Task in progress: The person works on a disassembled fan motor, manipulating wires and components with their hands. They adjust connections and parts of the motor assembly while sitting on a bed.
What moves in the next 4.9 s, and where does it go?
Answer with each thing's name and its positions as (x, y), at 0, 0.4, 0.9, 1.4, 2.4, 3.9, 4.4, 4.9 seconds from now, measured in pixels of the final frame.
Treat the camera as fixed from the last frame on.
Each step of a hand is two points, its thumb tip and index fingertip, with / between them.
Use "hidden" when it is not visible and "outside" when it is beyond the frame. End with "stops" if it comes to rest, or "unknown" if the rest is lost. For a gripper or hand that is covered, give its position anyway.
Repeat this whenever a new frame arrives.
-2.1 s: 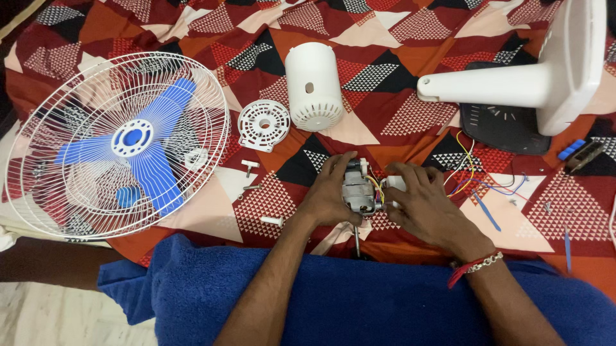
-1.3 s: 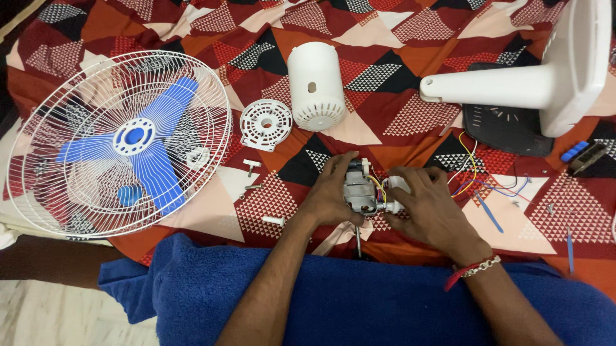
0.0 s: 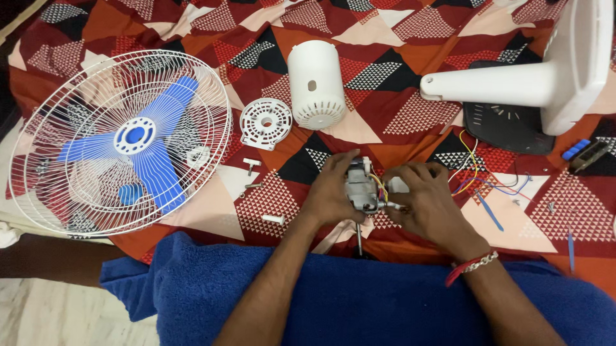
left hand: (363, 224)/(358, 149) (362, 222)/(358, 150) (362, 222)/(361, 146) (362, 219)/(357, 149) (359, 209)/(345, 147) (362, 219)/(348, 144) (376, 215)/(331, 150) (385, 206)/(347, 164)
right hand: (387, 214)/(388, 203) (391, 213)/(389, 207) (386, 212)/(388, 202) (390, 213)/(388, 205) (476, 202)/(498, 203) (388, 209)/(389, 201) (402, 193)/(411, 181) (413, 190)/(418, 174)

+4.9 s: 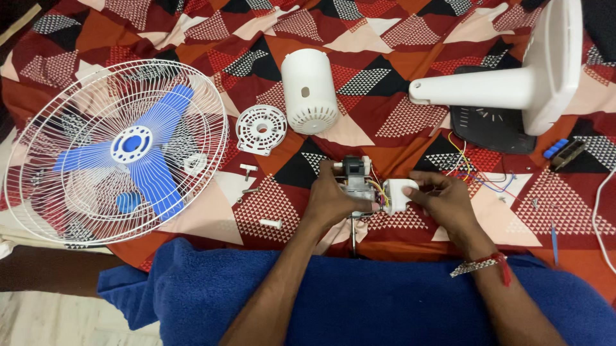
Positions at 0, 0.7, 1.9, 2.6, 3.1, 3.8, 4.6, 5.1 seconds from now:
fan motor with white bracket and wires: (362, 190) (354, 196) (352, 197) (356, 188) (356, 176) (352, 187) (369, 184) (364, 183)
left hand: (380, 207)/(343, 168) (365, 214)/(339, 165) (365, 190)/(347, 169) (364, 180)/(345, 153) (366, 185)/(337, 124) (354, 212)/(341, 167) (383, 209)/(357, 175) (375, 206)/(355, 173)
right hand: (406, 192)/(410, 176) (406, 185)/(407, 176) (404, 191)/(405, 185) (419, 195)/(429, 181) (418, 181)/(426, 169) (410, 189)/(411, 177) (423, 172)/(418, 158) (404, 180)/(415, 165)

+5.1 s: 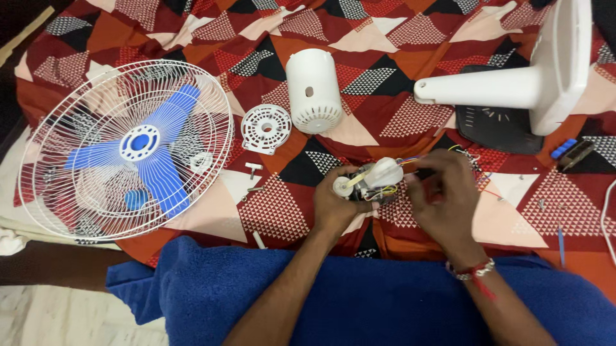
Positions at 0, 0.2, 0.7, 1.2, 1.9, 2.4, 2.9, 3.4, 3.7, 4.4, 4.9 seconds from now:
fan motor with white bracket and wires: (369, 183) (367, 182) (367, 181) (365, 183) (367, 192) (371, 189) (374, 190) (376, 191) (377, 193) (378, 188) (377, 187)
left hand: (380, 205)/(359, 172) (377, 206)/(358, 174) (376, 209)/(346, 164) (382, 203)/(348, 184) (356, 220)/(354, 196) (362, 221)/(352, 196) (369, 221)/(356, 200) (368, 222)/(353, 195) (365, 224)/(362, 193) (371, 219)/(359, 198) (370, 220)/(350, 193)
right hand: (409, 180)/(420, 164) (448, 190)/(443, 183) (453, 190)/(466, 177) (465, 153)/(470, 147) (366, 215)/(371, 196) (365, 241)/(362, 200) (380, 210)/(378, 193) (376, 216)/(359, 192) (373, 211)/(364, 196) (372, 202)/(366, 183) (376, 203)/(366, 184)

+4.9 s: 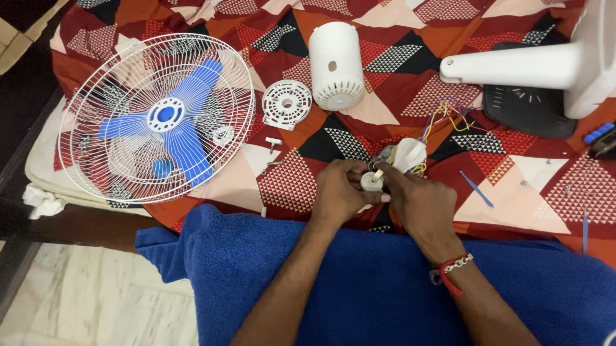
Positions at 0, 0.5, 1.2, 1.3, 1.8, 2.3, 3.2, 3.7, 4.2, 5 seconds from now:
left hand: (384, 200)/(365, 171) (378, 196)/(371, 179) (367, 194)/(362, 178) (365, 194)/(362, 178) (364, 187)/(363, 176) (364, 179)/(365, 177) (360, 180)/(364, 172) (360, 182)/(359, 174) (365, 185)/(366, 177) (363, 181)/(365, 175)
right hand: (391, 182)/(381, 162) (385, 181)/(378, 163) (385, 195)/(368, 166) (386, 196)/(368, 167) (388, 199)/(370, 160) (386, 200)/(372, 167) (566, 167)/(581, 161) (534, 182)/(551, 179) (584, 158)/(572, 158) (463, 167)/(457, 166)

